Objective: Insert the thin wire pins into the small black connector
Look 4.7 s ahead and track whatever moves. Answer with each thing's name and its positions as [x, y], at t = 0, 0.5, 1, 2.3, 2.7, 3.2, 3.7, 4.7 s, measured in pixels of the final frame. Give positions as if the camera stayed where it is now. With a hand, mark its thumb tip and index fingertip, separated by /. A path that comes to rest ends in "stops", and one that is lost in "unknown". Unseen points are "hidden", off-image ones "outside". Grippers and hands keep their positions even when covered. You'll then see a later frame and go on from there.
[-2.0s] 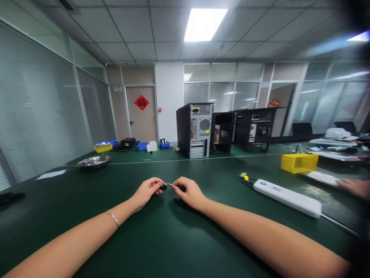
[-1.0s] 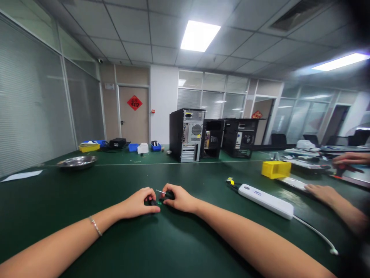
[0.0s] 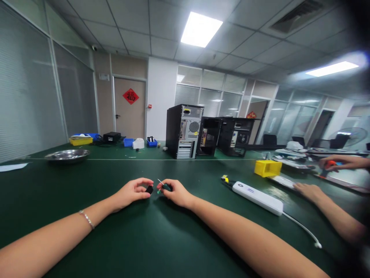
small screwdriver with green and black handle: [166, 186] [167, 190] [167, 191] [161, 192] stops
left hand: [151, 195]/[153, 184] [150, 196]/[153, 185] [150, 197]/[152, 185] [155, 199]/[156, 188] [157, 193]/[157, 187] [155, 192]/[156, 190] [154, 188]/[159, 185] [152, 185]/[153, 183]
right hand: [163, 191]/[157, 189] [165, 196]/[161, 195] [163, 202]/[163, 197] [156, 195]/[156, 189] [157, 196]/[156, 189] [155, 194]/[156, 185] [156, 191]/[157, 185] [154, 195]/[155, 190]

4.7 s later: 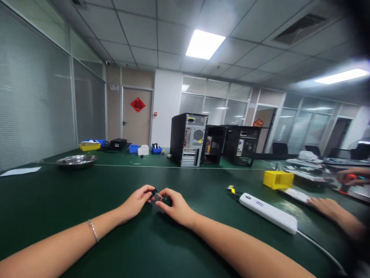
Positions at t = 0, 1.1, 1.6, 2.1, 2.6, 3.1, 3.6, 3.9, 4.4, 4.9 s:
small black connector: [154, 192] [156, 196] [156, 196] [156, 197] [156, 195] [154, 195] [156, 195] [156, 198] stops
small screwdriver with green and black handle: [166, 200] [161, 218] [162, 235] [164, 265] [167, 193] [168, 198] [168, 198] [168, 200] stops
left hand: [155, 193]/[157, 191] [156, 195]/[159, 193] [156, 196]/[159, 194] [156, 196]/[159, 195] [157, 196]/[156, 189] [155, 188]/[156, 193] [158, 197]/[158, 193] [158, 198]/[158, 195] stops
right hand: [158, 204]/[158, 199] [155, 239]/[148, 231] unknown

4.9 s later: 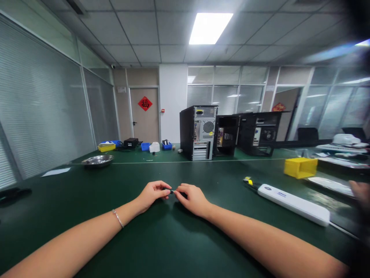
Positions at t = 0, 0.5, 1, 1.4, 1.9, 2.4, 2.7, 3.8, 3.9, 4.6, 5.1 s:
small screwdriver with green and black handle: [182, 194] [182, 195] [182, 193] [182, 192] [182, 193] [182, 193] [191, 177] [182, 193] stops
right hand: [176, 192]/[178, 199] [175, 194]/[177, 202] [176, 192]/[177, 198] [176, 189]/[179, 197] [176, 191]/[178, 198] [175, 191]/[177, 198] [188, 174]/[187, 183] [176, 191]/[178, 198] stops

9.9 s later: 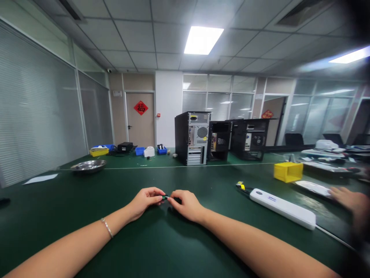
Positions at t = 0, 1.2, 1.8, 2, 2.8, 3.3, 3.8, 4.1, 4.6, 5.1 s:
left hand: [164, 198]/[165, 195] [164, 197]/[164, 191] [164, 198]/[164, 192] [164, 197]/[164, 193] [163, 194]/[158, 189] [164, 195]/[167, 188] [165, 197]/[168, 192] [165, 196]/[168, 194] stops

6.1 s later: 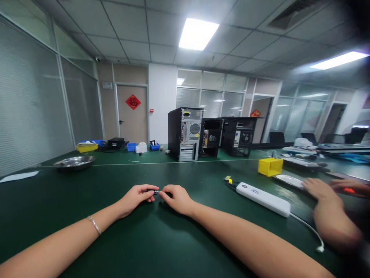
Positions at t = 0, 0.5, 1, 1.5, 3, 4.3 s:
small black connector: [156, 193] [152, 196] [154, 205] [151, 204] [155, 195] [152, 193]
small screwdriver with green and black handle: [167, 194] [168, 191] [168, 192] [164, 197] [166, 193] [171, 188]
left hand: [155, 192]/[159, 189] [155, 191]/[155, 192] [157, 196]/[159, 201] [152, 217]/[155, 200] [158, 206]/[155, 192] [155, 193]/[156, 188]
right hand: [160, 193]/[162, 199] [162, 189]/[163, 196] [161, 190]/[163, 196] [158, 206]/[158, 200] [157, 198]/[157, 192] [164, 183]/[163, 191]

